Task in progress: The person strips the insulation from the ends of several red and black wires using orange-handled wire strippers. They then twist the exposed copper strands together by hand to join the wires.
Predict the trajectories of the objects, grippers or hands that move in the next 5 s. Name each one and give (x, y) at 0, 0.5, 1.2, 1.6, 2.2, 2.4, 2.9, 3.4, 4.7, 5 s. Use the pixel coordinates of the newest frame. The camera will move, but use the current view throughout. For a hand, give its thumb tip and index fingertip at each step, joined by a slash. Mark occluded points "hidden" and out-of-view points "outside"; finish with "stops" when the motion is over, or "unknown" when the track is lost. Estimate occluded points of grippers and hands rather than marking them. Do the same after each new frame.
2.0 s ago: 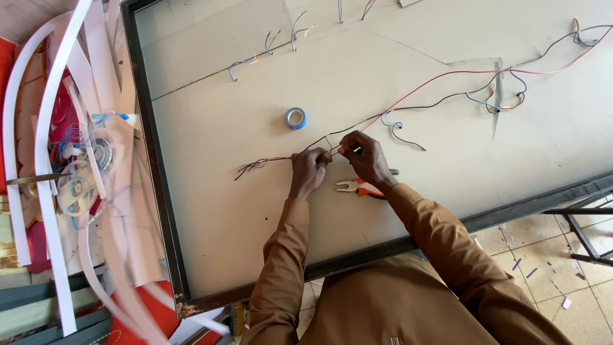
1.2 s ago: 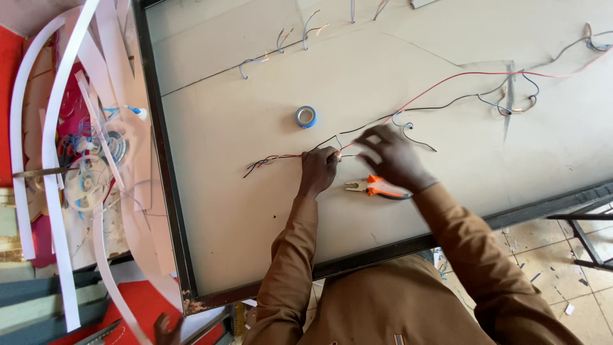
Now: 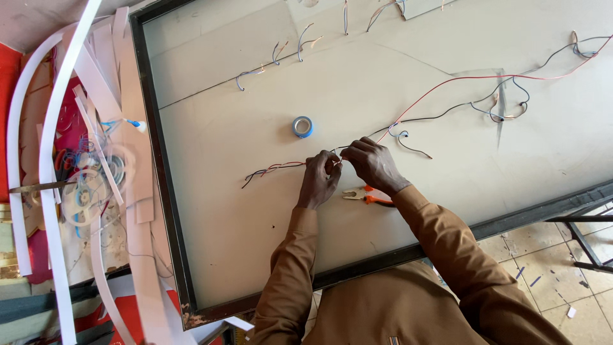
long red wire: (417, 103) (421, 107) (423, 109) (423, 104) (418, 105) (417, 106) (413, 111) stops
right hand: (344, 154)/(347, 159) (345, 156)/(345, 157) (350, 154)/(350, 150) (340, 167)/(341, 164) (346, 151)/(344, 153) (347, 154)/(343, 150) (340, 153)/(343, 155) (343, 172)/(342, 159) (340, 161)/(338, 161) (342, 161)/(339, 161)

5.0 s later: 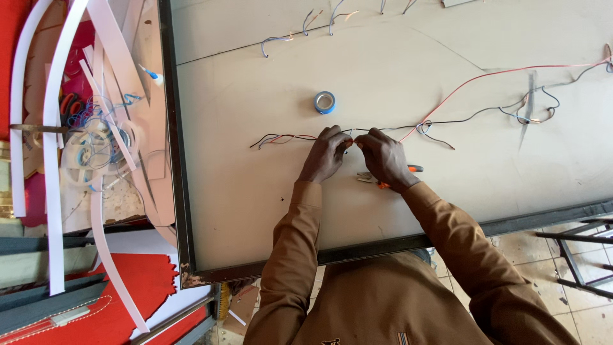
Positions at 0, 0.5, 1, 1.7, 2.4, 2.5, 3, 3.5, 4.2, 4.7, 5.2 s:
long red wire: (441, 103) (441, 107) (440, 104) (439, 104) (438, 109) (437, 110) (436, 110) (438, 109) (433, 111) (430, 106) (427, 115)
right hand: (361, 144)/(357, 144) (355, 145)/(356, 139) (374, 128)/(370, 131) (360, 145)/(354, 143) (355, 141)/(354, 142) (357, 138)/(356, 139) (361, 141)/(362, 135) (356, 144)/(356, 152) (359, 141)/(360, 147) (358, 139)/(358, 139) (358, 150)/(359, 157)

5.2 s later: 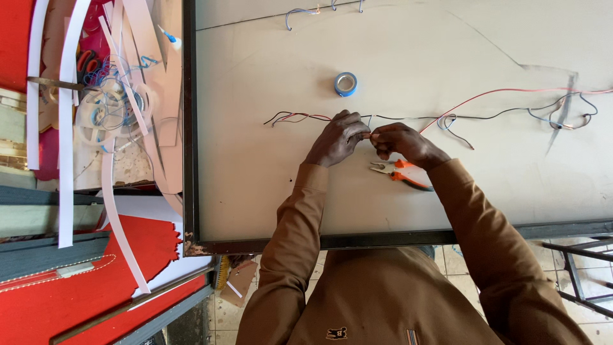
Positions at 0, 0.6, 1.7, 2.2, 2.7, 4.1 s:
left hand: (368, 137)/(366, 137) (363, 135)/(363, 135) (308, 140)/(309, 139) (301, 147)/(302, 146) (278, 127)/(282, 122) (281, 124)/(275, 126)
right hand: (375, 138)/(375, 146) (371, 132)/(372, 134) (378, 144)/(375, 141) (376, 149)/(375, 148) (375, 151)/(376, 150) (379, 146)/(378, 142)

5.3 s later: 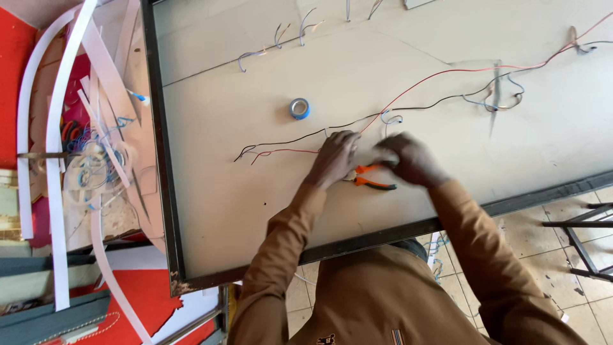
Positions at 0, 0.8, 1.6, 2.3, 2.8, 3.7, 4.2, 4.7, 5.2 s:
orange-handled pliers: (365, 175) (469, 152) outside (559, 110) (431, 142) (426, 131) (429, 131) (439, 128) (436, 130)
long red wire: (394, 101) (422, 110) (440, 106) (424, 116) (420, 113) (407, 122) (411, 121) (415, 115) (410, 118)
left hand: (354, 149)/(361, 135) (386, 123)/(400, 112) (393, 135)/(378, 150) (387, 135)/(391, 132) (397, 124)/(397, 123) (381, 144)/(386, 142) (379, 129)/(383, 128) (377, 129)/(383, 119) (367, 130)/(375, 123)
right hand: (379, 161)/(378, 147) (459, 163)/(448, 147) (609, 21)/(594, 9) (516, 140)/(500, 121) (413, 154)/(409, 151) (404, 148)/(399, 141) (403, 150)/(397, 142) (401, 148)/(396, 138) (405, 147)/(399, 135)

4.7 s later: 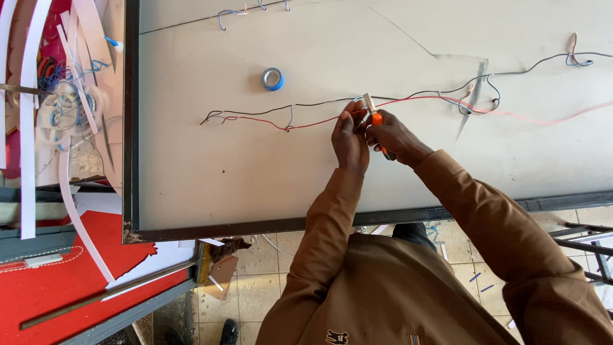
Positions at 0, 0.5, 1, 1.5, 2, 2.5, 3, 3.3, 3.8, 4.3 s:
orange-handled pliers: (376, 121) (369, 122) (379, 114) (391, 120) (395, 104) stops
long red wire: (385, 103) (383, 106) (388, 106) (384, 91) (383, 112) (382, 112) (383, 101) (375, 101) stops
short black wire lead: (367, 125) (367, 125) (367, 125) (367, 125) (371, 132) (376, 121) (369, 117) (365, 107) stops
left hand: (345, 112)/(353, 103) (340, 111)/(349, 105) (354, 130)/(360, 134) (365, 110)/(365, 105) (365, 129)/(370, 118) (366, 126)/(364, 125) (368, 122)/(367, 113) (364, 116)/(367, 109) stops
right hand: (366, 135)/(364, 124) (372, 135)/(370, 121) (376, 136)/(373, 122) (408, 136)/(400, 117) (382, 140)/(382, 139) (391, 117)/(390, 120) (381, 119)/(378, 115) (371, 98)/(374, 99) stops

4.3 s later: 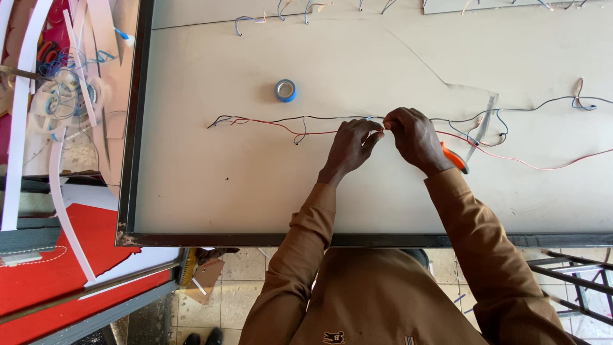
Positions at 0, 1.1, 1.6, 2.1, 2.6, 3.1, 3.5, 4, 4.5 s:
long red wire: (391, 125) (393, 131) (388, 131) (387, 133) stops
left hand: (381, 134)/(383, 130) (384, 131)/(385, 130) (376, 130)/(382, 130) (380, 138)/(382, 136) (378, 137)/(375, 141) (374, 139)/(373, 145) (378, 136)/(377, 140) (374, 134)/(378, 134) (375, 135)/(379, 135)
right hand: (384, 121)/(387, 124) (391, 119)/(387, 114) (383, 131)/(384, 136) (388, 129)/(385, 131) (388, 137)/(380, 132) (383, 134)/(382, 135) (387, 137)/(383, 133) (380, 146)/(380, 134) (380, 130)/(378, 138)

